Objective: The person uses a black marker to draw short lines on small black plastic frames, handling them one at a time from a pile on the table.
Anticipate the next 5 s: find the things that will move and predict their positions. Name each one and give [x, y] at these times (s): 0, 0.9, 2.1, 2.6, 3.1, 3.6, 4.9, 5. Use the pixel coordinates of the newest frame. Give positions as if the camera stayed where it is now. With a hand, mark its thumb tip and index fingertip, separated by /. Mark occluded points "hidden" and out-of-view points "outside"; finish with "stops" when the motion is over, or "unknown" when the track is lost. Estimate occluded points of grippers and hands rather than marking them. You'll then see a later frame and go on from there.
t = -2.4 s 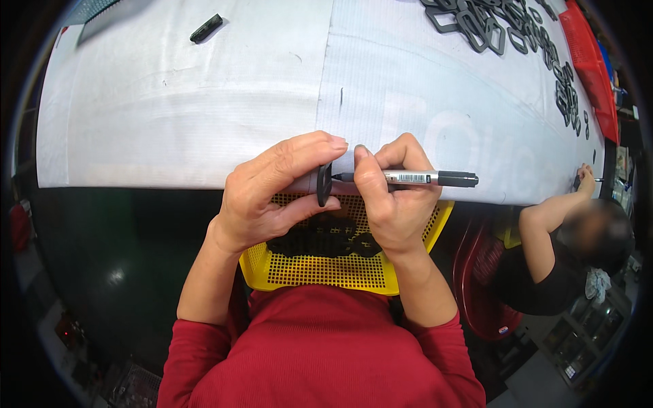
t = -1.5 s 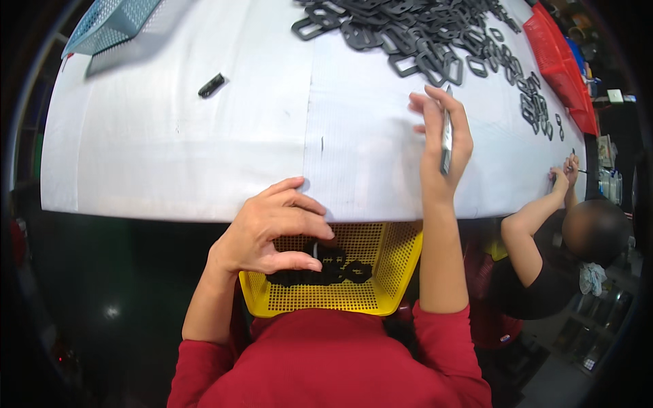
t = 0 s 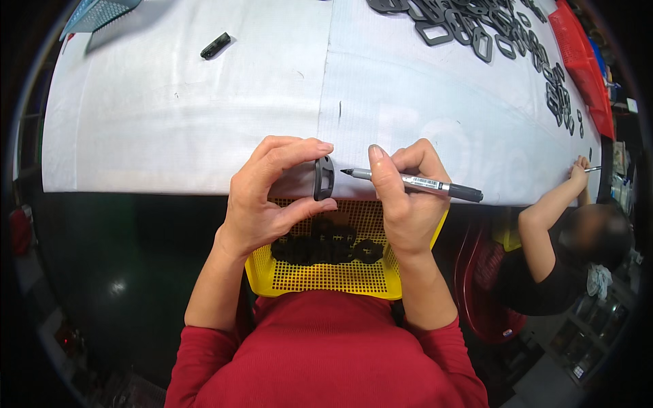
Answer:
black marker with silver barrel: [413, 183] hidden [428, 162] [423, 173] [401, 168] [399, 167] [425, 169] [419, 172]
black plastic frame: [323, 178] [328, 179] [342, 158] [315, 174] [321, 178] [323, 180] [320, 170] [323, 175]
left hand: [330, 201]/[325, 145] [335, 202]/[322, 145] [360, 222]/[351, 109] [336, 208]/[311, 138] [337, 209]/[312, 147] [339, 211]/[313, 149] [336, 200]/[328, 134] [335, 201]/[330, 140]

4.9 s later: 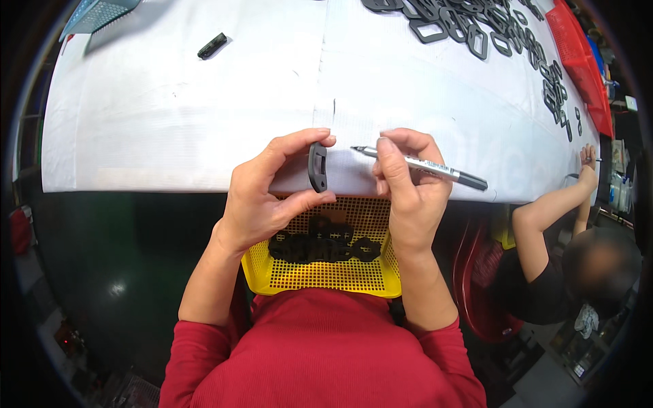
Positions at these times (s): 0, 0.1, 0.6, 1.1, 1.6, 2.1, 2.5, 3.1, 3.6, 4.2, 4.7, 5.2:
black marker with silver barrel: [420, 165] [414, 168] [393, 170] [393, 170] [394, 184] [404, 163] [409, 168] [393, 179] [394, 179] [475, 89] [437, 49] [407, 137]
black plastic frame: [317, 167] [320, 172] [318, 176] [323, 178] [329, 181] [318, 176] [315, 176] [318, 181] [319, 182] hidden hidden hidden
black plastic frame: hidden hidden hidden hidden hidden hidden hidden hidden hidden hidden [425, 27] [332, 158]
right hand: [382, 143]/[382, 145] [371, 148]/[377, 156] [348, 148]/[361, 171] [348, 150]/[360, 171] [344, 187]/[342, 153] [354, 152]/[341, 131] [369, 143]/[376, 157] [351, 154]/[369, 176] [352, 155]/[369, 177] [455, 55]/[458, 47] [423, 35]/[427, 29] [370, 122]/[364, 117]

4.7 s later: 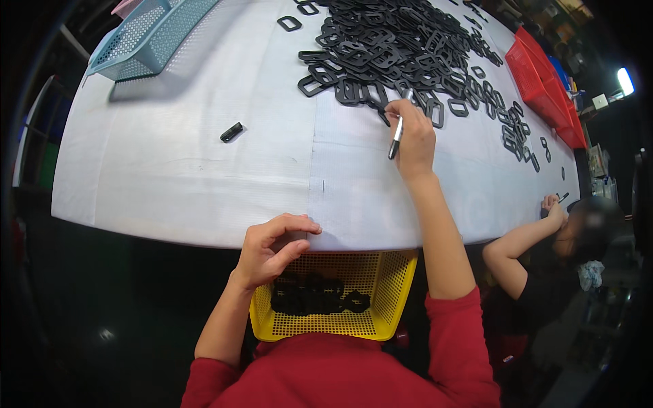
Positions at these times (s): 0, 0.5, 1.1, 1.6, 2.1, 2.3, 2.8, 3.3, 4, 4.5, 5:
black marker with silver barrel: [399, 129] [373, 204] [375, 226] [370, 223] [371, 223] [372, 223] [383, 214] [386, 218] [373, 224] [373, 226] [400, 224]
black plastic frame: [389, 111] [321, 223] [312, 230] [312, 232] [313, 234] [311, 231] [320, 222] [312, 226] [312, 229] [314, 230] [335, 222]
left hand: [308, 246]/[314, 229] [331, 250]/[320, 193] [320, 249]/[313, 207] [319, 250]/[313, 208] [314, 253]/[312, 210] [314, 253]/[309, 207] [320, 248]/[329, 201] [323, 247]/[308, 199] [323, 249]/[313, 205] [324, 250]/[313, 207] [337, 241]/[337, 196]
right hand: [387, 118]/[390, 113] [346, 197]/[343, 193] [341, 208]/[356, 224] [338, 207]/[354, 225] unknown

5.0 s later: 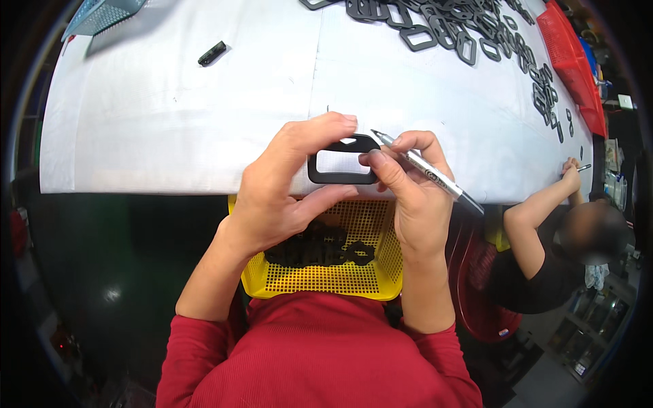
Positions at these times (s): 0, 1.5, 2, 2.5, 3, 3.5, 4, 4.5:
black marker with silver barrel: [428, 171] [388, 180] [404, 178] [396, 155] [398, 169] [387, 174] [386, 176] [463, 96]
black plastic frame: [344, 160] [316, 188] [324, 174] [325, 169] [312, 171] [313, 183] [313, 183] [318, 225]
left hand: [345, 185]/[349, 125] [331, 205]/[323, 161] [326, 204]/[333, 130] [344, 211]/[334, 128] [326, 200]/[310, 144] [327, 211]/[318, 156] [327, 211]/[319, 157] [326, 232]/[326, 192]
right hand: [377, 155]/[395, 145] [340, 162]/[359, 182] [360, 167]/[364, 145] [361, 143]/[352, 128] [352, 150]/[361, 169] [340, 158]/[353, 178] [337, 158]/[351, 179] [446, 64]/[443, 54]

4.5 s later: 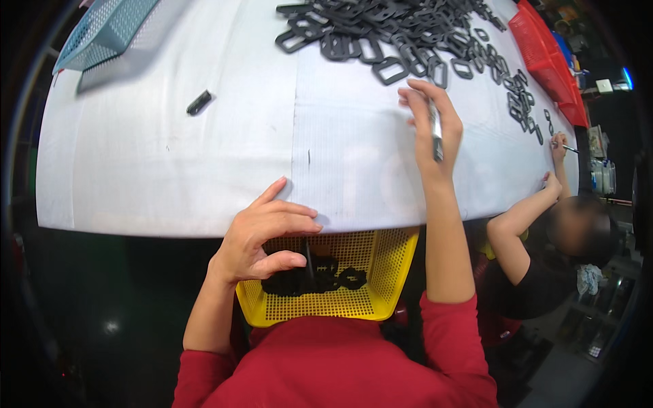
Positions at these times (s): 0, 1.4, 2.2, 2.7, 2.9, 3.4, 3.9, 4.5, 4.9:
black marker with silver barrel: [436, 124] [373, 204] [369, 204] [371, 206] [388, 194] [379, 177] [383, 198] [366, 205] [366, 203]
black plastic frame: [390, 69] [298, 211] [302, 214] [304, 215] [297, 211] [320, 192] [298, 209] stops
left hand: [317, 265]/[314, 229] [307, 232]/[295, 184] [311, 235]/[295, 189] [310, 236]/[295, 188] [303, 235]/[292, 174] [323, 251]/[294, 153] [314, 234]/[296, 183] [309, 238]/[293, 184] [310, 238]/[294, 184]
right hand: [418, 95]/[414, 85] [333, 190]/[349, 204] [333, 191]/[349, 208] [337, 191]/[351, 208] [361, 182]/[359, 190] [338, 194]/[341, 160] [357, 180]/[361, 181] [335, 188]/[351, 205] [334, 186]/[350, 203]

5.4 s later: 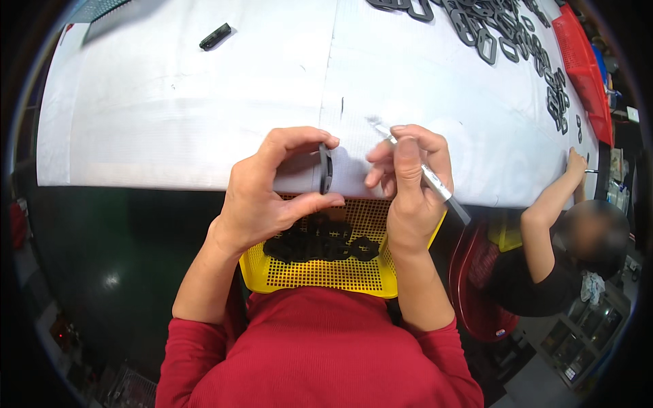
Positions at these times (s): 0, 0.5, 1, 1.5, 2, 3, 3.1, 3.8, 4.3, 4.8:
black marker with silver barrel: [423, 169] [413, 168] [413, 179] [402, 175] [401, 176] [406, 162] [428, 161] [400, 172] [398, 174] [489, 147]
black plastic frame: [325, 168] [354, 168] [325, 177] [324, 182] [324, 182] [321, 171] [316, 166] [319, 178] [323, 202] [328, 226]
left hand: [334, 198]/[325, 135] [361, 208]/[346, 114] [328, 198]/[329, 145] [327, 204]/[330, 152] [325, 202]/[331, 152] [340, 208]/[331, 124] [334, 205]/[321, 127] [328, 200]/[324, 144] unknown
right hand: [394, 143]/[397, 149] [381, 160]/[394, 147] [372, 154]/[387, 177] [360, 152]/[376, 175] [359, 152]/[373, 174] [373, 145]/[361, 130] [402, 136]/[388, 128] [363, 154]/[378, 173] [358, 156]/[376, 176] [483, 113]/[470, 101]

